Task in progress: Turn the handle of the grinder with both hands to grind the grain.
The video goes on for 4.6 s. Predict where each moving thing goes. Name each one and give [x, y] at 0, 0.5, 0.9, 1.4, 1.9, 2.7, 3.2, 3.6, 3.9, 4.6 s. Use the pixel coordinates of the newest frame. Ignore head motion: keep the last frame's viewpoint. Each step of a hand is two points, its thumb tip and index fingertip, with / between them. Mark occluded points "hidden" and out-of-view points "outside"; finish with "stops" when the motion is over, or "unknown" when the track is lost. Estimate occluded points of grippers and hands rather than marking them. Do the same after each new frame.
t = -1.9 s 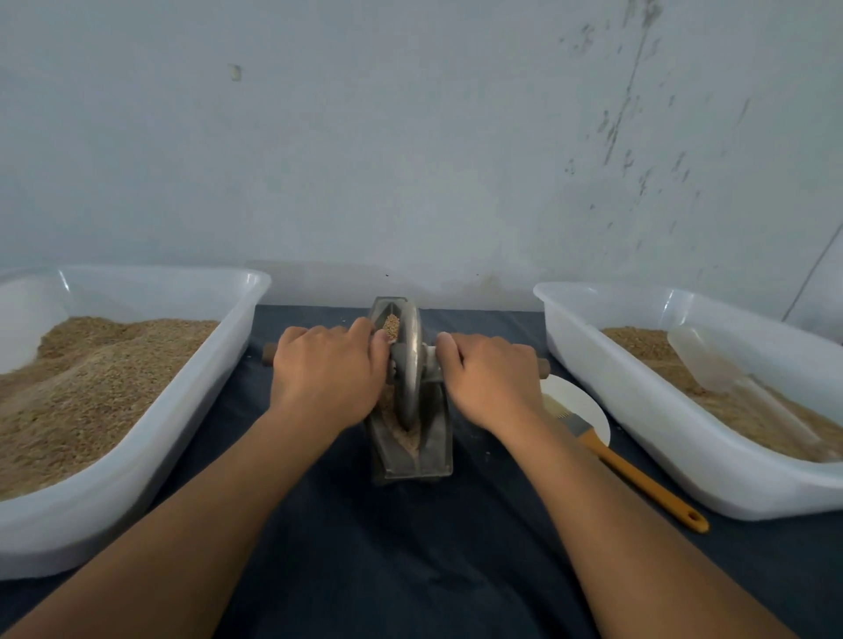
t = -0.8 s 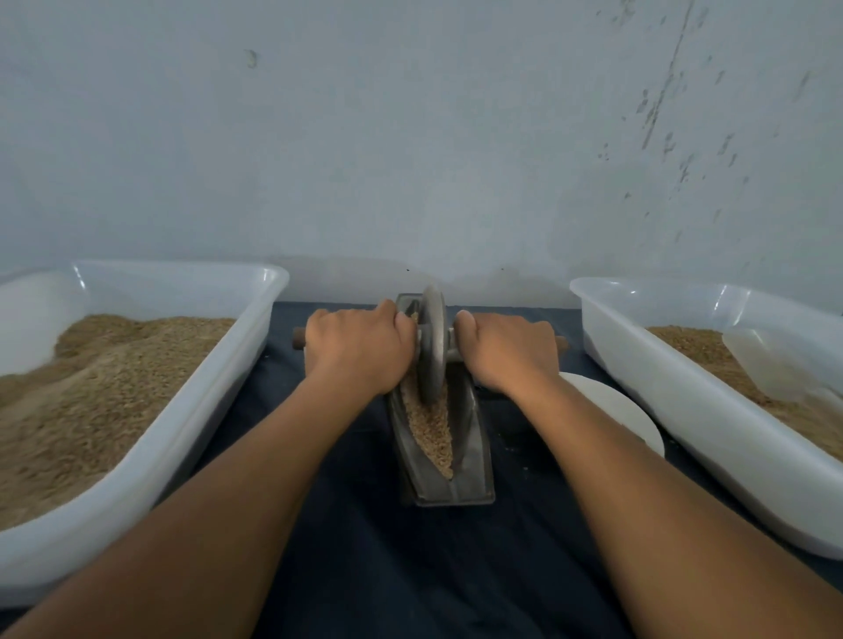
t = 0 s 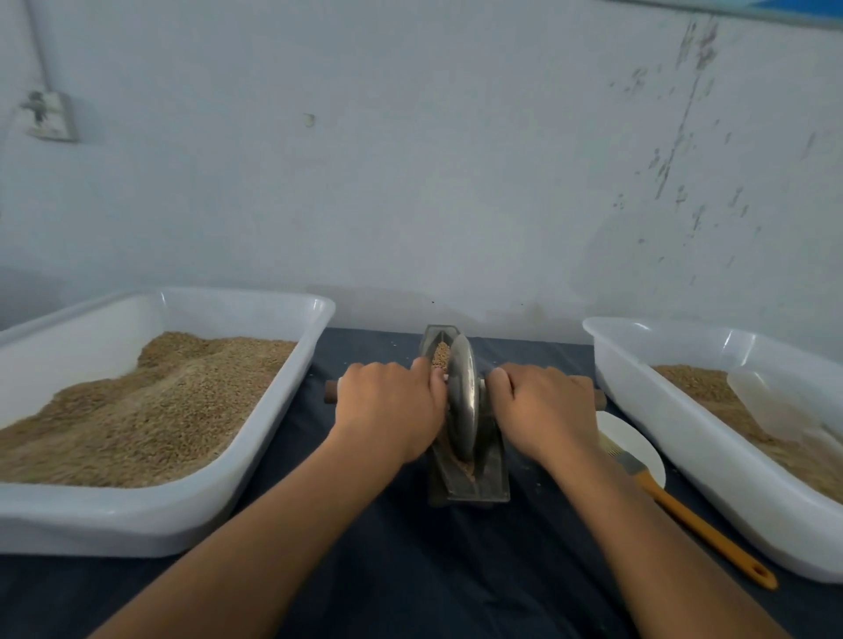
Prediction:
metal grinding wheel with wooden handles: [464, 395] [465, 382] [460, 369] [461, 353] [460, 368] [469, 396] [465, 393] [462, 378] [459, 367] [459, 367]
left hand: [438, 364]/[414, 382] [436, 347]/[419, 363] [431, 337]/[419, 351] [434, 322]/[421, 334] [432, 337]/[418, 354] [441, 358]/[416, 380] [434, 353]/[416, 383] [430, 343]/[418, 369] [429, 336]/[418, 346] [431, 336]/[418, 352]
right hand: [505, 365]/[508, 404] [498, 352]/[500, 382] [491, 341]/[495, 375] [485, 331]/[493, 358] [492, 341]/[496, 376] [506, 362]/[514, 404] [507, 357]/[509, 396] [497, 348]/[498, 382] [488, 337]/[487, 367] [490, 338]/[494, 373]

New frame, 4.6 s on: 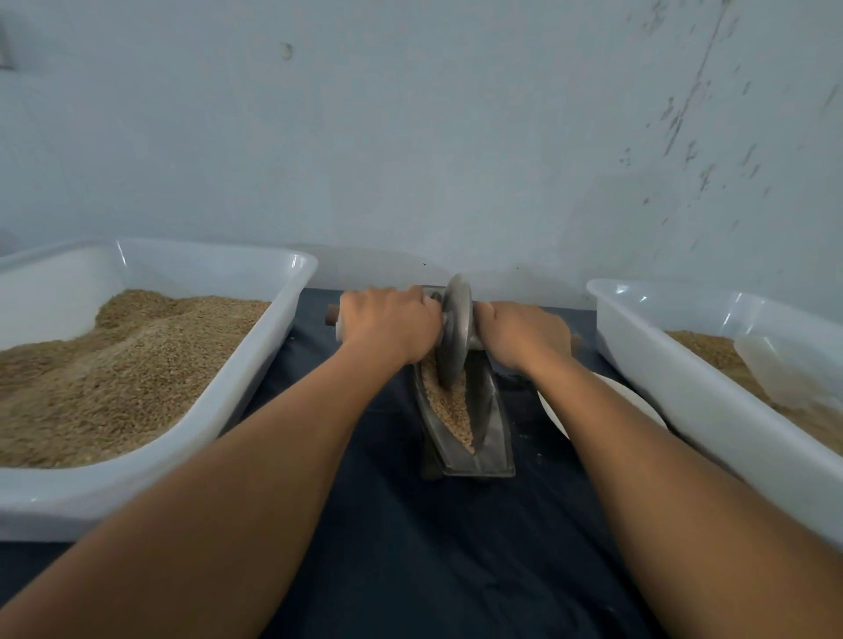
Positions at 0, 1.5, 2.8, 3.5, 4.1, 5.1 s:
metal grinding wheel with wooden handles: [454, 329] [464, 363] [462, 358] [455, 329] [456, 315] [462, 348]
left hand: [425, 295]/[410, 313] [436, 314]/[403, 357] [428, 311]/[398, 345] [421, 293]/[407, 300] [428, 278]/[412, 291] [433, 305]/[410, 321]
right hand: [489, 298]/[492, 337] [510, 330]/[513, 375] [504, 325]/[508, 363] [487, 300]/[485, 327] [479, 295]/[482, 320] [502, 320]/[504, 351]

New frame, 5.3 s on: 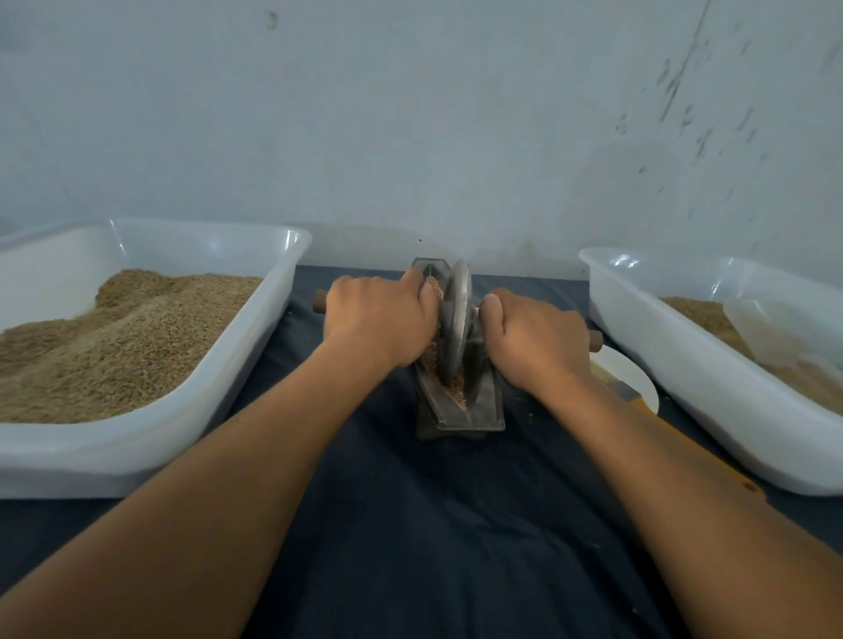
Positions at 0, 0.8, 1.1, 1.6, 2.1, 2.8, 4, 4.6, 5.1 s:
metal grinding wheel with wooden handles: [457, 320] [462, 325] [454, 314] [440, 300] [451, 290] [454, 307] [457, 324] [451, 303] [449, 291]
left hand: [425, 277]/[407, 294] [435, 284]/[405, 305] [422, 276]/[402, 300] [410, 269]/[399, 282] [420, 259]/[407, 264] [423, 271]/[403, 287] [430, 286]/[402, 303] [422, 268]/[406, 283] [420, 262]/[405, 271]
right hand: [496, 292]/[500, 324] [495, 297]/[493, 329] [485, 282]/[473, 290] [471, 272]/[481, 298] [469, 269]/[479, 304] [481, 279]/[483, 301] [498, 295]/[503, 332] [480, 275]/[474, 258] [477, 263]/[483, 295]

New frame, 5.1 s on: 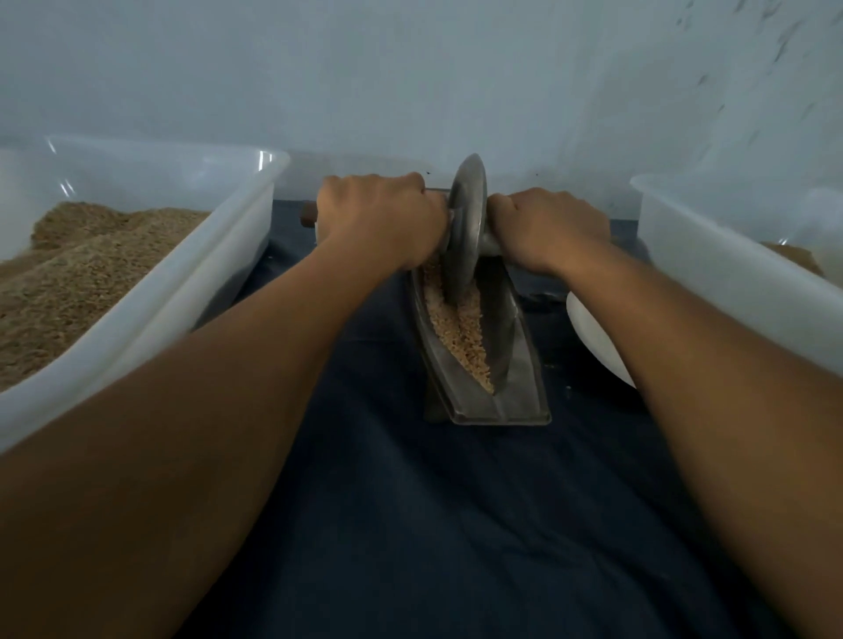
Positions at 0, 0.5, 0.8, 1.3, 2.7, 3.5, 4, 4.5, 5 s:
metal grinding wheel with wooden handles: [465, 228] [468, 243] [471, 255] [469, 267] [471, 255] [464, 230] [469, 247] [474, 264] [478, 276]
left hand: [429, 189]/[410, 203] [428, 196]/[404, 220] [433, 205]/[405, 226] [431, 219]/[399, 260] [430, 207]/[400, 234] [429, 186]/[408, 190] [427, 203]/[399, 216] [448, 216]/[424, 234] [443, 223]/[432, 229]
right hand: [502, 191]/[508, 233] [515, 204]/[503, 228] [524, 215]/[509, 238] [531, 227]/[517, 259] [527, 210]/[522, 241] [497, 195]/[505, 238] [513, 204]/[518, 253] [530, 217]/[533, 264] [535, 227]/[530, 280]

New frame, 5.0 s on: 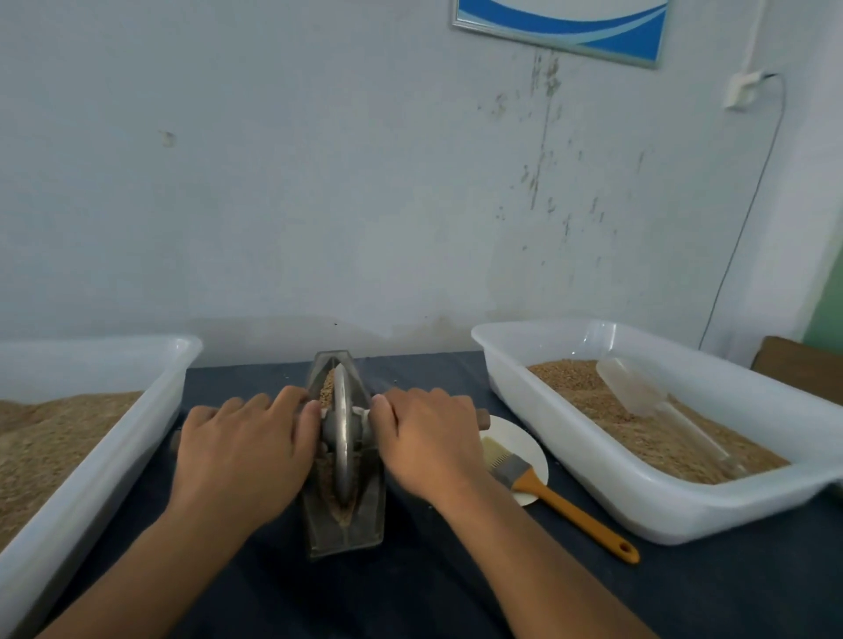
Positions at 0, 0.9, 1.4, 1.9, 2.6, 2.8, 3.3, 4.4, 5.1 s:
metal grinding wheel with wooden handles: [344, 431] [340, 405] [344, 390] [346, 400] [347, 429] [343, 431] [339, 431] [347, 387] [349, 403]
left hand: [307, 401]/[310, 397] [307, 374]/[298, 391] [312, 361]/[299, 378] [311, 370]/[296, 388] [312, 394]/[304, 407] [300, 400]/[293, 421] [297, 403]/[287, 429] [311, 359]/[297, 376] [313, 375]/[293, 399]
right hand: [379, 391]/[388, 425] [374, 364]/[379, 390] [372, 357]/[378, 386] [378, 367]/[389, 398] [388, 394]/[385, 426] [385, 393]/[385, 425] [377, 394]/[384, 431] [371, 354]/[378, 380] [377, 368]/[380, 392]

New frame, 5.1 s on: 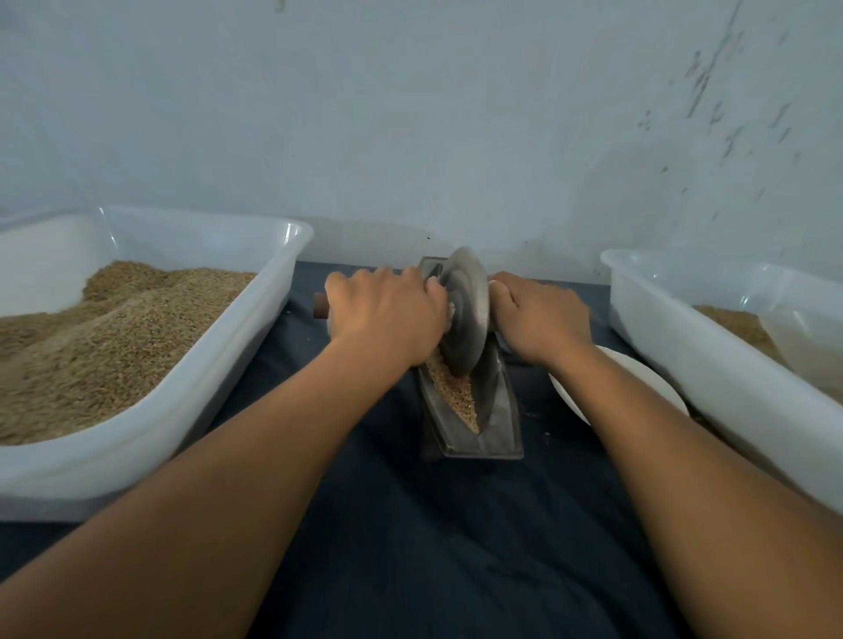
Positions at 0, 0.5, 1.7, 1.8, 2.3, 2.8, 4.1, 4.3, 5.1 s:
metal grinding wheel with wooden handles: [464, 311] [465, 326] [459, 311] [458, 307] [457, 291] [457, 299] [463, 326] [458, 320] [453, 300]
left hand: [432, 273]/[407, 297] [433, 289]/[411, 307] [425, 274]/[404, 302] [424, 273]/[405, 297] [423, 260]/[405, 274] [421, 267]/[403, 284] [430, 282]/[410, 304] [425, 276]/[406, 302] [424, 259]/[406, 286]
right hand: [498, 278]/[494, 306] [513, 298]/[516, 334] [496, 276]/[498, 308] [495, 274]/[497, 303] [490, 263]/[489, 290] [493, 268]/[499, 300] [509, 291]/[514, 335] [502, 280]/[500, 316] [490, 262]/[484, 292]

